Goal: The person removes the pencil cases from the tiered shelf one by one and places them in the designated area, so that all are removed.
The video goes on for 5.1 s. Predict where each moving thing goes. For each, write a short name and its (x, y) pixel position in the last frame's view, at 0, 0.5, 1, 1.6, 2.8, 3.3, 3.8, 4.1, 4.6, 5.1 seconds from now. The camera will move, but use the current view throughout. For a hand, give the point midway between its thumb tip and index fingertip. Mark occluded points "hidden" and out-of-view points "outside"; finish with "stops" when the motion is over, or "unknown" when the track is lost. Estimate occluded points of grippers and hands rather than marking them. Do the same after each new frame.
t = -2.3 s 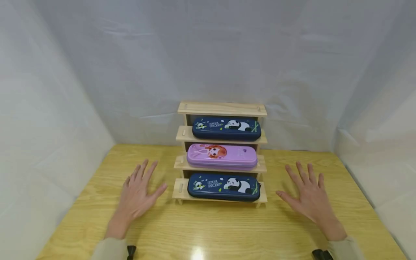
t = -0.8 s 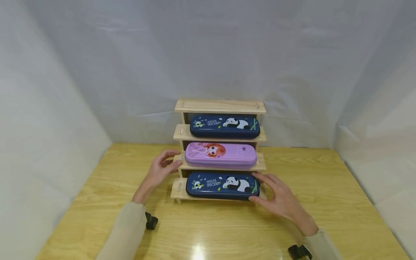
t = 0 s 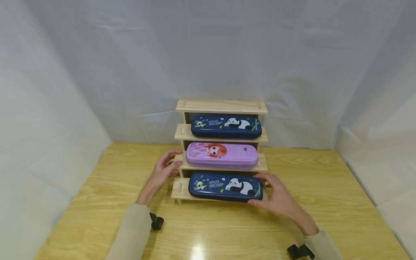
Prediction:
navy panda pencil case: (226, 186) (236, 187) (247, 187) (260, 190) (295, 192) (308, 189) (309, 181) (311, 175) (298, 172) (288, 171)
right hand: (244, 187) (253, 187) (261, 184) (274, 188) (310, 193) (321, 191) (319, 185) (318, 180) (306, 182) (290, 185)

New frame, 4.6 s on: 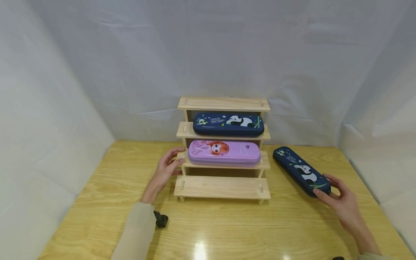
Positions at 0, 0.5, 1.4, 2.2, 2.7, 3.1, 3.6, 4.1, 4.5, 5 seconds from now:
navy panda pencil case: (301, 170) (291, 169) (289, 166) stops
purple cartoon girl pencil case: (224, 152) (224, 152) (224, 152) (224, 152) (224, 152) (224, 152) (224, 152) (226, 154) (230, 159) (233, 163)
right hand: (309, 180) (293, 183) (290, 173) (268, 164) (253, 157) (246, 155) (240, 154) (243, 161) (247, 166) (248, 168)

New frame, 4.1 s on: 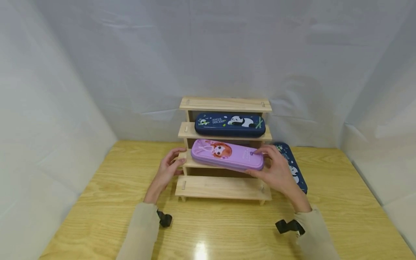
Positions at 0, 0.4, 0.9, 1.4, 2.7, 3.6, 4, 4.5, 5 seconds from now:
purple cartoon girl pencil case: (228, 155) (231, 159) (234, 163) (235, 165) (269, 169) (297, 170) (309, 170) (324, 166) (327, 169)
right hand: (245, 161) (248, 166) (249, 169) (250, 171) (283, 179) (309, 183) (321, 185) (332, 184) (333, 183)

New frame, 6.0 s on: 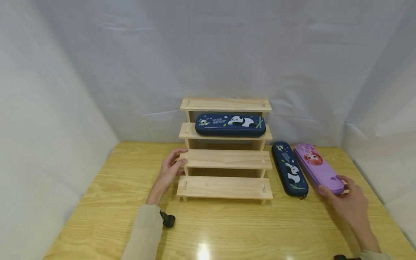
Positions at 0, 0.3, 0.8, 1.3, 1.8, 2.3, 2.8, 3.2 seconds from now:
purple cartoon girl pencil case: (318, 168) (314, 167) (313, 167) (307, 162) stops
right hand: (320, 180) (316, 181) (314, 182) (311, 173) (294, 155) (274, 142) (258, 131) (248, 127)

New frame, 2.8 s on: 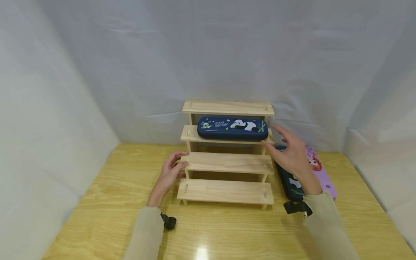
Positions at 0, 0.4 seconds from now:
right hand: (260, 135) (250, 130)

